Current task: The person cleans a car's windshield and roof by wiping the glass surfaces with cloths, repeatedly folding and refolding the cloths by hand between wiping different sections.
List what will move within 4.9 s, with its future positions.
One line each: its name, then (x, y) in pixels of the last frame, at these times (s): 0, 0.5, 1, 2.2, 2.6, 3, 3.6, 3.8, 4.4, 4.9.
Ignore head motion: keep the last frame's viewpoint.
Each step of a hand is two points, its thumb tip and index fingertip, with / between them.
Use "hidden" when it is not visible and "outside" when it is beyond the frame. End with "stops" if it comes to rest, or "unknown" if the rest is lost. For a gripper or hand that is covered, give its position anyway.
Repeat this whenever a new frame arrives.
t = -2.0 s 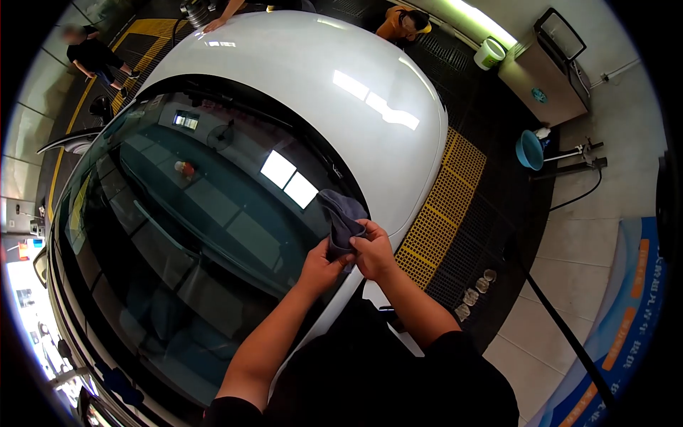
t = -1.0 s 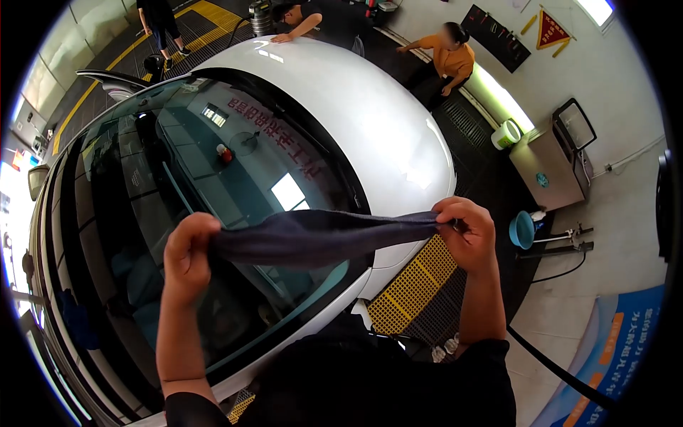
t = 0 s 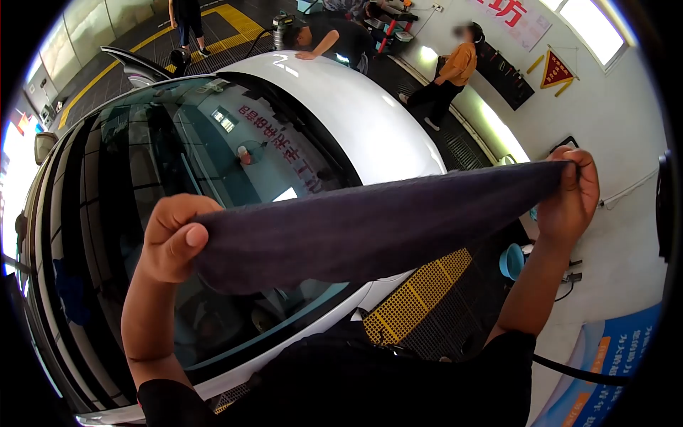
purple-gray microfiber cloth: (368, 230) (343, 234) (386, 260) (280, 234) (326, 236) (357, 255) (336, 236) (329, 252) (326, 261) (357, 232)
left hand: (209, 239)/(215, 240) (191, 224)/(197, 218) (180, 221)/(182, 216) (283, 254)/(327, 243) (308, 281)/(330, 237) (299, 291)/(293, 279) (213, 263)/(207, 249) (192, 283)/(183, 265) (198, 232)/(205, 217) (354, 294)/(364, 242)
right hand: (571, 163)/(567, 154) (618, 157)/(614, 141) (647, 193)/(643, 189) (309, 294)/(316, 264) (335, 250)/(331, 237) (409, 221)/(401, 210) (472, 229)/(473, 217) (496, 229)/(497, 219) (441, 202)/(441, 197) (369, 271)/(372, 254)

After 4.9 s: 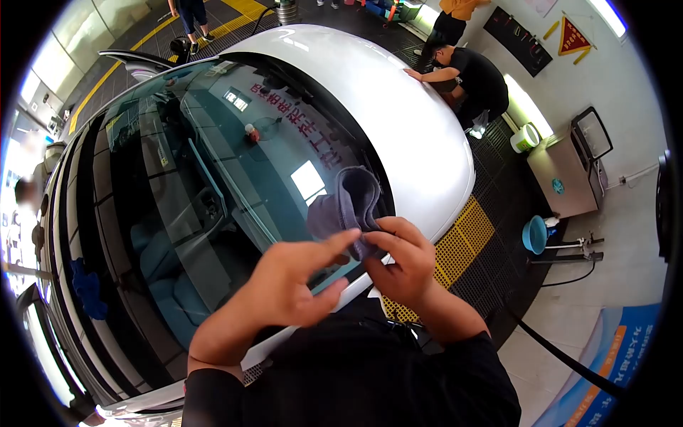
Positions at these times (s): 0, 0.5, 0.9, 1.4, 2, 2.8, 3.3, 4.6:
purple-gray microfiber cloth: (348, 209) (368, 226) (405, 261) (365, 276) (377, 252) (362, 214) (367, 191) (350, 157)
left hand: (344, 280)/(353, 221) (321, 233)/(318, 206) (362, 325)/(352, 296) (339, 267)/(331, 245) (365, 230)/(358, 219) (374, 234)/(386, 224) (362, 198)/(379, 193) (351, 163)/(356, 155)
right hand: (365, 252)/(366, 234) (417, 225)/(413, 215) (486, 268)/(464, 232) (392, 292)/(363, 267) (398, 244)/(395, 241) (404, 222)/(411, 218) stops

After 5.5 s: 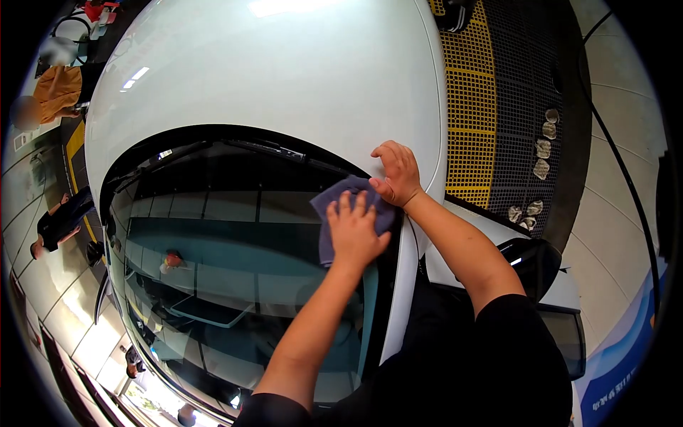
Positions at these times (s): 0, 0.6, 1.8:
purple-gray microfiber cloth: (352, 217) (395, 268) (172, 193)
left hand: (383, 231)/(372, 207) (402, 279)/(404, 265) (218, 409)/(207, 406)
right hand: (367, 180)/(376, 154) (373, 174)/(378, 153) (183, 206)/(167, 195)

